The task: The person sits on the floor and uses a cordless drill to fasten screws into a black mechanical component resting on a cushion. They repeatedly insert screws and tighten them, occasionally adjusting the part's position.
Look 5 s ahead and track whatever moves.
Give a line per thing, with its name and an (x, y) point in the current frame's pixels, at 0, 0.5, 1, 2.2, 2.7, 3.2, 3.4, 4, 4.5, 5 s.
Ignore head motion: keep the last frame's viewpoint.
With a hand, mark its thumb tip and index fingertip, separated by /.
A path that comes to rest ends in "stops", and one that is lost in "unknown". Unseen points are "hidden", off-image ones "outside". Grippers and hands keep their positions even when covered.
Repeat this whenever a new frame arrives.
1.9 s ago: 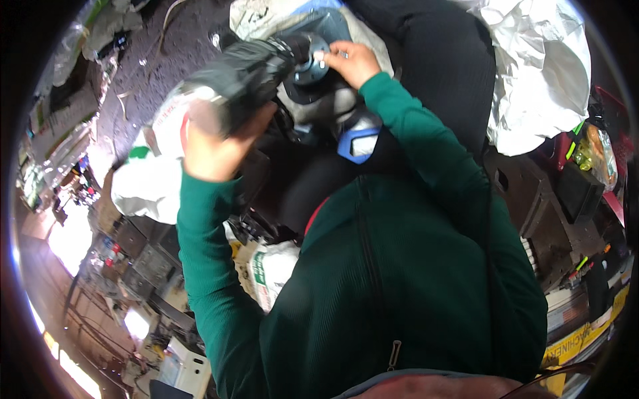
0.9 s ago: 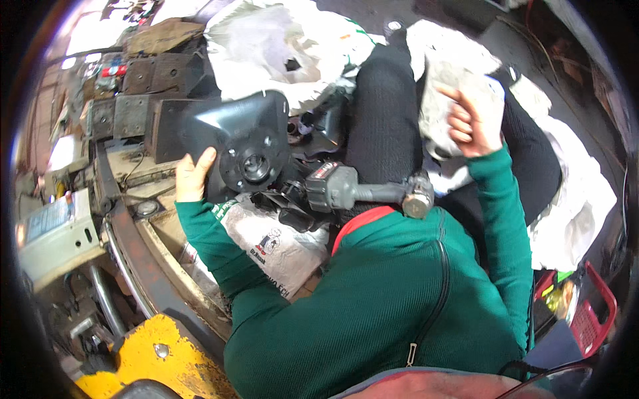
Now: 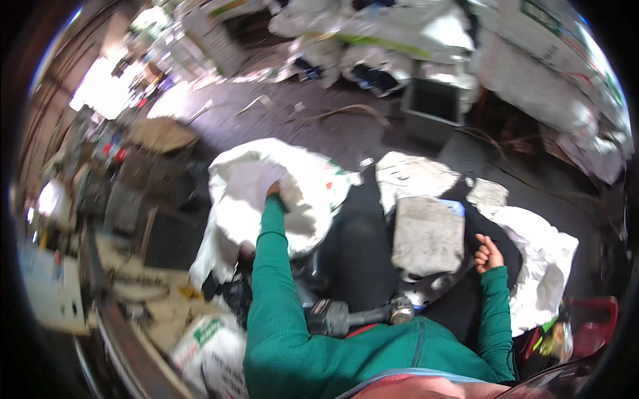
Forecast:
grey cordless drill: (359, 316) (359, 316) (359, 316) (359, 316) (359, 316) (359, 316) (359, 316) (359, 316) (359, 316) (384, 314)
black square plastic horn: hidden hidden hidden hidden hidden (310, 237) (425, 238) (426, 231) stops
round black flange with holes: hidden hidden hidden hidden hidden hidden hidden hidden (480, 257) (430, 228)
left hand: (289, 188)/(283, 181) (323, 195)/(318, 189) (300, 198)/(296, 192) (321, 207)/(313, 200) (270, 195)/(263, 195) (285, 219)/(278, 202) (408, 198)/(404, 200) (395, 224)/(394, 213) (393, 294)/(397, 277) (369, 327)/(383, 295)
right hand: (488, 236)/(479, 236) (493, 239)/(483, 238) (490, 242)/(481, 243) (535, 278)/(532, 278) (526, 293)/(526, 293) (504, 276)/(503, 276) (498, 275)/(498, 276) (513, 285)/(515, 286) (492, 255)/(497, 250) (438, 226)/(444, 225)

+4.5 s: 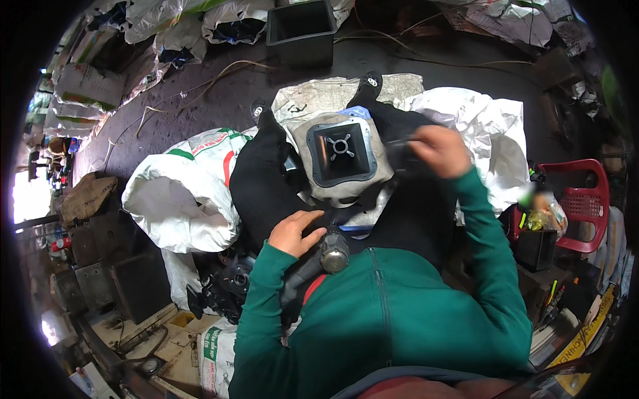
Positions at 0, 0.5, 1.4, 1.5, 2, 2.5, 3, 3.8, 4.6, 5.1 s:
grey cordless drill: (321, 261) (330, 254) (305, 217) (309, 218) (310, 212) (299, 212) (313, 216) (291, 156) (296, 132) (294, 134)
round black flange with holes: (402, 156) (341, 146) (344, 146) (344, 146) (344, 146) (344, 146) (344, 146) (336, 152) (332, 148) (328, 152)
left hand: (321, 233)/(318, 214) (322, 274)/(318, 237) (322, 241)/(316, 202) (325, 244)/(317, 203) (326, 237)/(322, 201) (317, 238)/(311, 200) (318, 234)/(319, 195) (299, 181)/(289, 159) (299, 157)/(294, 143) (296, 158)/(289, 146)
right hand: (416, 148)/(420, 140) (347, 141)/(354, 136) (369, 164)/(354, 157) (370, 163)/(353, 158) (369, 165)/(344, 168) (361, 168)/(348, 168) (358, 165)/(349, 167) (355, 151)/(352, 157) (343, 142)/(342, 150) (340, 150)/(342, 155)

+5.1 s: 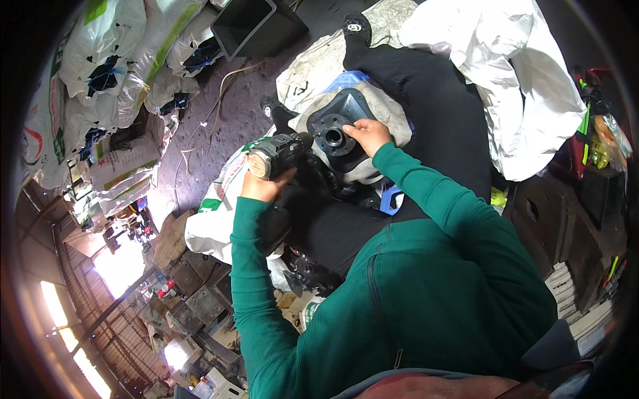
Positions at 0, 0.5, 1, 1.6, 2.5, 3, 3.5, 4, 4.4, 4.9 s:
grey cordless drill: (278, 155) (286, 155) (286, 198) (314, 220) (308, 232) (303, 223) (288, 190) (296, 174) (302, 176) (286, 195)
handful of silver screws: hidden hidden (384, 138) (374, 170) (380, 184) (375, 178) hidden hidden hidden hidden
left hand: (291, 174)/(282, 163) (296, 174)/(285, 154) (307, 215)/(293, 195) (336, 237)/(324, 218) (324, 249)/(313, 220) (320, 242)/(307, 209) (303, 209)/(290, 184) (305, 192)/(297, 165) (308, 194)/(300, 164) (310, 215)/(297, 192)
right hand: (344, 130)/(352, 129) (349, 136)/(358, 143) (371, 117)/(364, 119) (364, 137)/(342, 159) (358, 174)/(357, 178) (352, 167)/(353, 173) (368, 126)/(365, 130) (350, 131)/(354, 137) (348, 134)/(353, 140) (350, 123)/(357, 120)

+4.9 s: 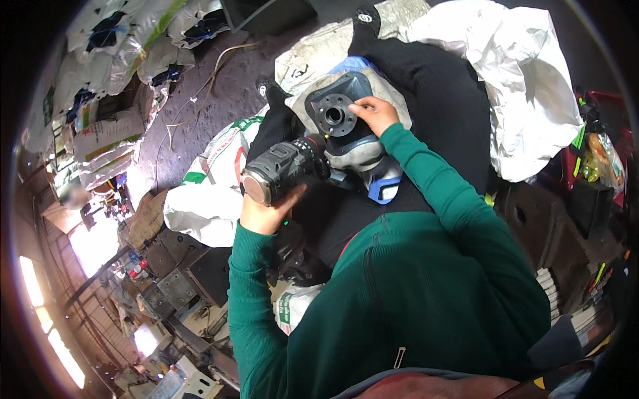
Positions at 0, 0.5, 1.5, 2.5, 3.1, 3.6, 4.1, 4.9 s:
grey cordless drill: (281, 169) (321, 190) (306, 188) (297, 158) (303, 154) (307, 147) (303, 177) (318, 186)
left hand: (305, 192)/(292, 166) (342, 217)/(328, 180) (324, 213)/(310, 178) (311, 177)/(304, 152) (314, 166)/(312, 137) (322, 161)/(316, 130) (325, 199)/(314, 173) (338, 207)/(324, 176)
right hand: (351, 106)/(358, 106) (380, 126)/(358, 116) (367, 132)/(353, 121) (368, 116)/(360, 118) (350, 112)/(350, 124) (347, 116)/(353, 122) (374, 114)/(363, 109) (368, 129)/(354, 116)

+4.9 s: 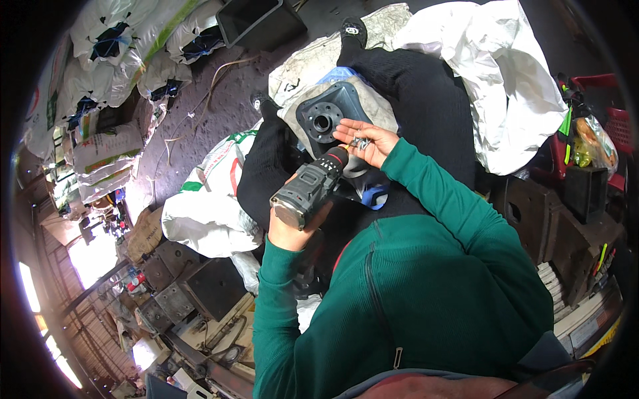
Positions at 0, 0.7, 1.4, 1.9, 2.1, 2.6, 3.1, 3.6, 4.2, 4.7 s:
grey cordless drill: (309, 190) (294, 181) (285, 130) (295, 118) (293, 119) (290, 192) (324, 253) stops
black square plastic horn: (330, 116) (330, 116) (332, 119) (330, 116) (331, 119) (332, 116) (242, 223) (276, 268) hidden hidden
round black flange with holes: (323, 123) (323, 123) (324, 128) (322, 124) (323, 129) (328, 122) (268, 225) (262, 269) hidden hidden
handful of silver screws: (359, 144) (360, 147) (352, 135) (348, 127) hidden hidden hidden hidden hidden hidden
left hand: (327, 207)/(312, 177) (311, 202)/(300, 171) (296, 154)/(287, 134) (301, 143)/(294, 115) (298, 141)/(292, 119) (310, 204)/(300, 172) (250, 255)/(236, 243) (270, 284)/(274, 283) (224, 203)/(222, 202) (230, 204)/(230, 207)
right hand: (355, 133)/(342, 122) (349, 138)/(335, 129) (338, 120)/(339, 123) (330, 124)/(332, 126) (331, 126)/(332, 127) (338, 114)/(344, 111) (270, 203)/(269, 204) (514, 29)/(512, 24) (513, 100)/(519, 96) (502, 109)/(509, 107)

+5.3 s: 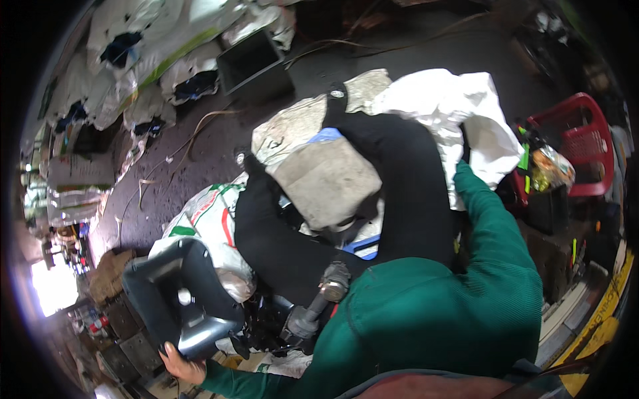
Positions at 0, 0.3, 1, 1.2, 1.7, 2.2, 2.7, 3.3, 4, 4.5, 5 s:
grey cordless drill: (319, 301) (319, 301) (319, 301) (319, 301) (319, 301) (319, 301) (303, 277) (303, 249) (300, 251) (296, 253) (275, 204)
black square plastic horn: (184, 297) (303, 184) (326, 178) stops
round black flange with holes: hidden (456, 124) (324, 175) (325, 175) (324, 172) (324, 177) (324, 177) (324, 177) (324, 177) (324, 177) (320, 181)
handful of silver screws: hidden hidden hidden hidden hidden (371, 181) (361, 195) hidden hidden hidden hidden
left hand: (166, 345)/(157, 335) (317, 192)/(300, 159) (306, 260)/(292, 245) (309, 280)/(296, 265) (315, 171)/(307, 171) (309, 243)/(298, 216) (318, 292)/(299, 261) (323, 271)/(310, 249) (317, 274)/(301, 246) (306, 271)/(294, 233) (287, 227)/(276, 213)
right hand: (443, 144)/(448, 141) (447, 136)/(451, 132) (330, 162)/(335, 168) (327, 159)/(333, 162) (335, 197)/(333, 189) (370, 168)/(358, 160) (360, 181)/(340, 175) (358, 201)/(347, 201) (354, 205)/(343, 210) (345, 207)/(336, 216) (329, 171)/(334, 177)

